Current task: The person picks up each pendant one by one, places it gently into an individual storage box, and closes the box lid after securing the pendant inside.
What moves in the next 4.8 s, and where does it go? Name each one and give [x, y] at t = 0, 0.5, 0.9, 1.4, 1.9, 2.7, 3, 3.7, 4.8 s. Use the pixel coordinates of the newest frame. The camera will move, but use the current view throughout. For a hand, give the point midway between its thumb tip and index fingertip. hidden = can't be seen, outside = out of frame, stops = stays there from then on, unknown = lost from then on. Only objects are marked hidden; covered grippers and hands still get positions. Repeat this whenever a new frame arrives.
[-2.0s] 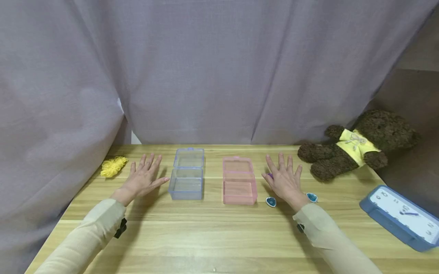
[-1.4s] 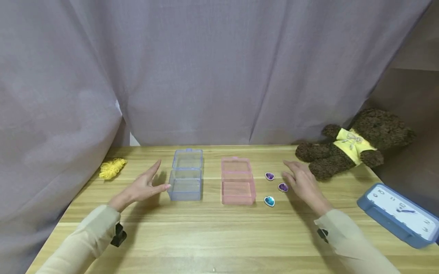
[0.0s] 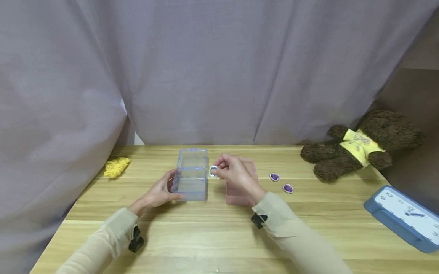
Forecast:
turquoise gem pendant: [214, 171] [183, 183] [180, 189] [181, 192] stops
turquoise gem pendant: [274, 202] [274, 202] [274, 202] [274, 202] [274, 202] [274, 201] [276, 200] [203, 170] [182, 184]
right hand: [223, 169] [191, 181] [189, 188] [187, 191] [192, 181] [279, 200] [282, 198] [210, 170] [190, 180]

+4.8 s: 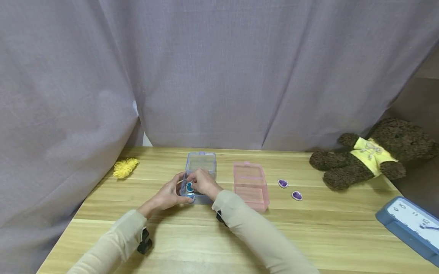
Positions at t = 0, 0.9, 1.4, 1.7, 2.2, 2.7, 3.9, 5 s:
purple gem pendant: [297, 196] [297, 196] [297, 196] [298, 196] [297, 195] [298, 200] [240, 197] [239, 199]
left hand: [198, 185] [194, 183] [232, 187] [246, 190] stops
right hand: [199, 183] [213, 177] [295, 178] [302, 190] [302, 195] [302, 198] [247, 198] [248, 201]

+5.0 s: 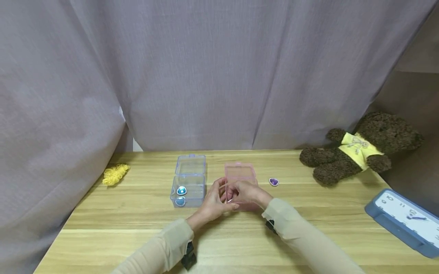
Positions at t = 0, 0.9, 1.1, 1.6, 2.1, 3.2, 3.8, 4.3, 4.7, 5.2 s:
purple gem pendant: [274, 182] [274, 181] [271, 177] [237, 184] [232, 192] stops
right hand: [239, 201] [279, 180] [276, 175] [244, 182] [237, 190] [241, 192] [241, 192] [262, 166] [265, 161] [264, 184]

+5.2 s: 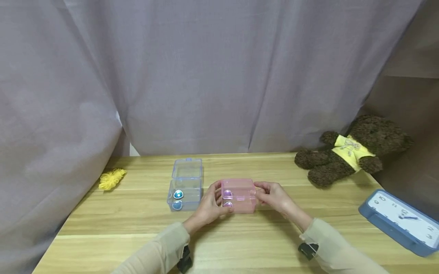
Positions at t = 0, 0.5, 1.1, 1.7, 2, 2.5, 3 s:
left hand: [235, 194] [234, 195] [233, 185] [179, 185] [182, 194] stops
right hand: [260, 186] [260, 192] [263, 189] [217, 157] [211, 163] [207, 159] [206, 185]

